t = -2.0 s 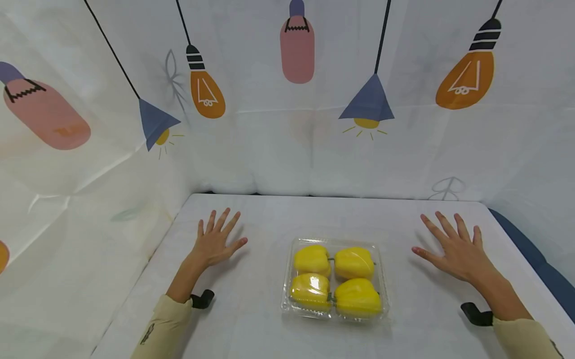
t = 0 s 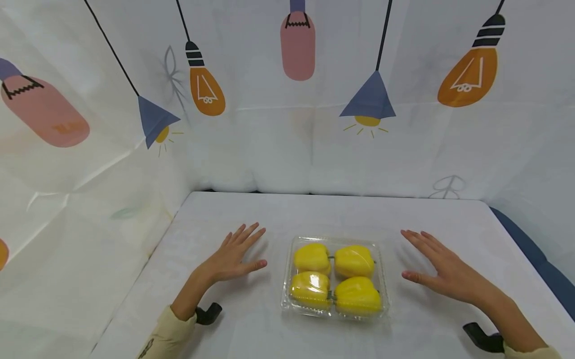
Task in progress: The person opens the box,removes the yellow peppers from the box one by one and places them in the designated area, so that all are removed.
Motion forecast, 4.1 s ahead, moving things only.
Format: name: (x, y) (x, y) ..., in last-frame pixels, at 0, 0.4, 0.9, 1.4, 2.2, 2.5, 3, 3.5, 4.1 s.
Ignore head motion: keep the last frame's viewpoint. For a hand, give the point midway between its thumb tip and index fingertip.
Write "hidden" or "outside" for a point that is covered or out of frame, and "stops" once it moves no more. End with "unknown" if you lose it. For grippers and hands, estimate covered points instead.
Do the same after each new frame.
left hand: (265, 248) (271, 255) (274, 264) (279, 271) (282, 281) (283, 283) stops
right hand: (406, 256) (403, 263) (400, 271) (399, 281) (393, 291) (390, 293) stops

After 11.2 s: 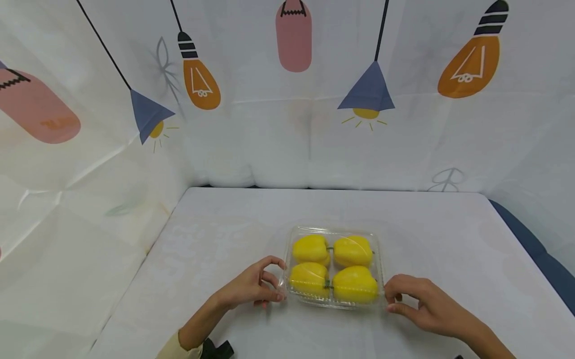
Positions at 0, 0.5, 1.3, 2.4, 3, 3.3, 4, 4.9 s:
clear plastic clamshell box: (333, 267) (333, 267) (333, 266) (333, 264) (333, 259) (332, 257) (333, 253) (333, 252)
right hand: (392, 311) (392, 307) (398, 301) (405, 258) (401, 220) (401, 208) (388, 205) (378, 215)

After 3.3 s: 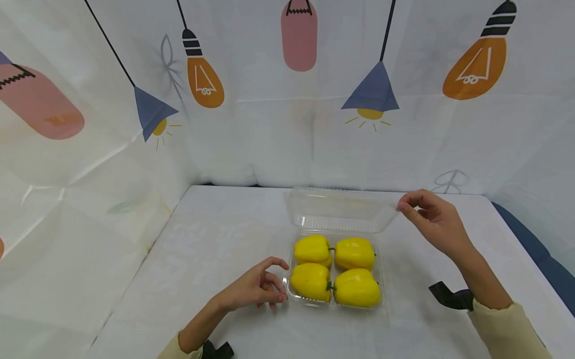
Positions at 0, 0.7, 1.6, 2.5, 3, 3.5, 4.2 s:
right hand: (405, 209) (391, 206) (381, 216) (376, 225) (380, 227) (382, 235) (384, 251)

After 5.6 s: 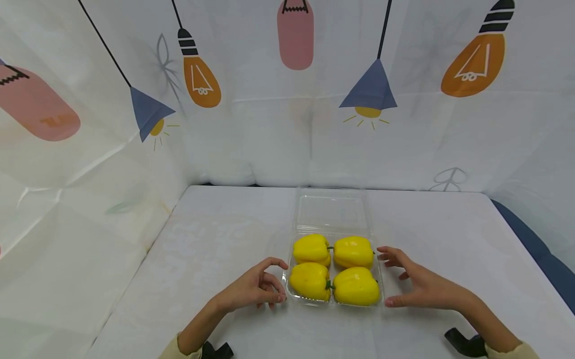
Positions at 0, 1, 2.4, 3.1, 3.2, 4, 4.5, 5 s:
left hand: (286, 286) (284, 283) (308, 282) (314, 284) (315, 284) (318, 283) (319, 282) (314, 277)

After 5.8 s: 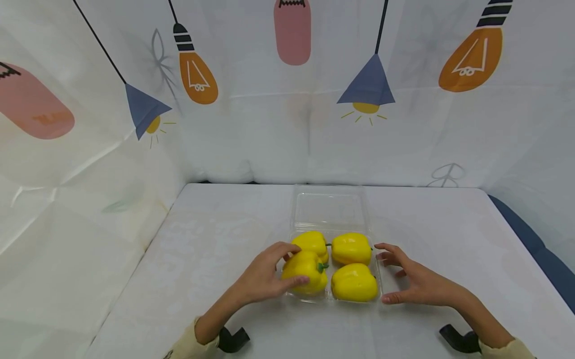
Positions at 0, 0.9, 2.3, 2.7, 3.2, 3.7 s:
yellow bell pepper: (305, 272) (288, 257) (256, 239) stops
left hand: (306, 268) (285, 252) (252, 235) stops

